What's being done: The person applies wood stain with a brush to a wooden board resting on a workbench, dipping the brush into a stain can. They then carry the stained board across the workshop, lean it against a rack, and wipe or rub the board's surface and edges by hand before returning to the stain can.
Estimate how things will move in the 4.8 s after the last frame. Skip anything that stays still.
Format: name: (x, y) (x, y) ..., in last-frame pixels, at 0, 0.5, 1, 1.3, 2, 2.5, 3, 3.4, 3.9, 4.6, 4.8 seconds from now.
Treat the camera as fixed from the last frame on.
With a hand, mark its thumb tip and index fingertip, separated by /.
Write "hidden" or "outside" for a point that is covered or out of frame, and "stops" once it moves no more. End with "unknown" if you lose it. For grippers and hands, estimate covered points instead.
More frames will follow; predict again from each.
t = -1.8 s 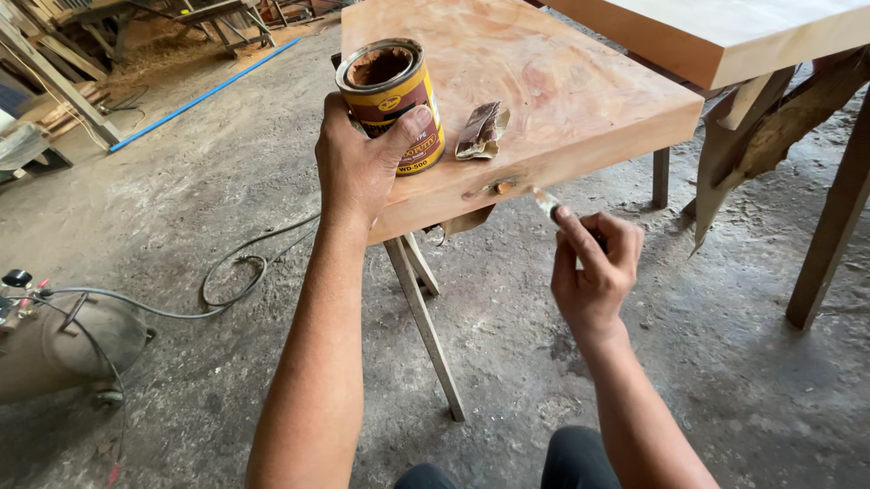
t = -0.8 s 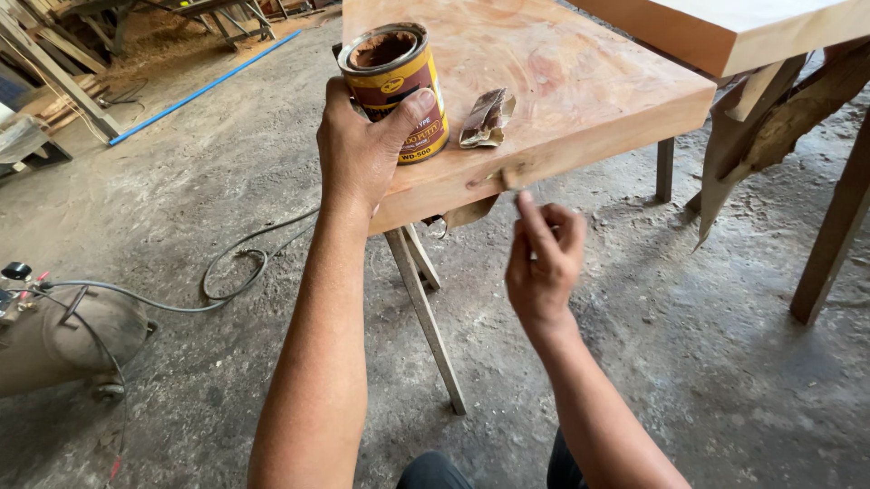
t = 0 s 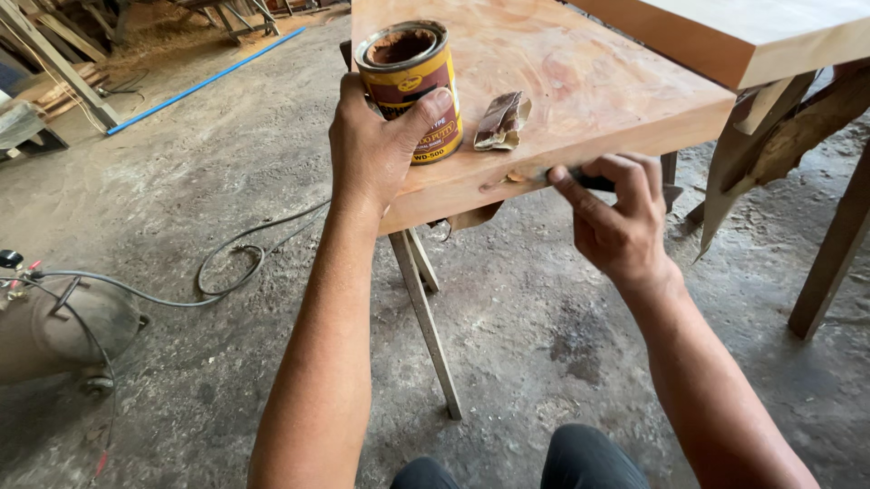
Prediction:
yellow and brown wood putty can: (411, 91) (411, 92) (411, 92) (410, 92) (411, 92) (410, 93) (409, 92) (409, 91) (411, 91) (458, 126) (400, 185)
narrow metal putty knife: (587, 179) (511, 206) (524, 209) (537, 208) (518, 215) (549, 209) (525, 209) (543, 194) (532, 210) (560, 102) (516, 154)
left hand: (444, 96)/(392, 81) (444, 96)/(393, 81) (444, 95)/(394, 79) (443, 95)/(394, 81) (443, 95)/(395, 80) (442, 95)/(394, 81) (441, 94)/(393, 80) (441, 91)/(392, 77) (441, 90)/(394, 77) (487, 185)/(402, 91) (425, 267)/(333, 147)
right hand: (579, 180)/(551, 171) (518, 229)/(519, 202) (524, 225)/(526, 197) (531, 229)/(533, 203) (539, 231)/(534, 206) (539, 226)/(540, 198) (538, 230)/(538, 201) (535, 223)/(532, 194) (536, 223)/(530, 198) (591, 143)/(562, 108) (560, 207)/(484, 171)

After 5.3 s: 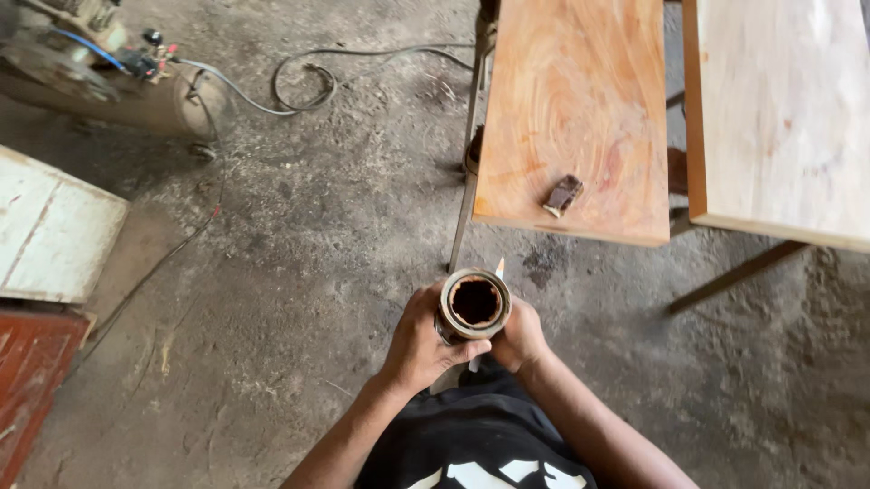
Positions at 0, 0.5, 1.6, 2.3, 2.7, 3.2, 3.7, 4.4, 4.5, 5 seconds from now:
yellow and brown wood putty can: (473, 307) (516, 298) outside outside outside outside outside hidden hidden hidden
narrow metal putty knife: (499, 276) (478, 247) outside outside outside outside outside hidden hidden hidden
small folded sandpaper, yellow and dark gray: hidden hidden outside outside outside outside outside outside outside (477, 340)
left hand: (489, 351)/(459, 285) (532, 336)/(507, 263) outside outside outside outside outside outside outside (432, 313)/(425, 290)
right hand: (495, 290)/(479, 284) (473, 286)/(462, 270) outside outside outside outside outside outside outside (468, 348)/(470, 332)

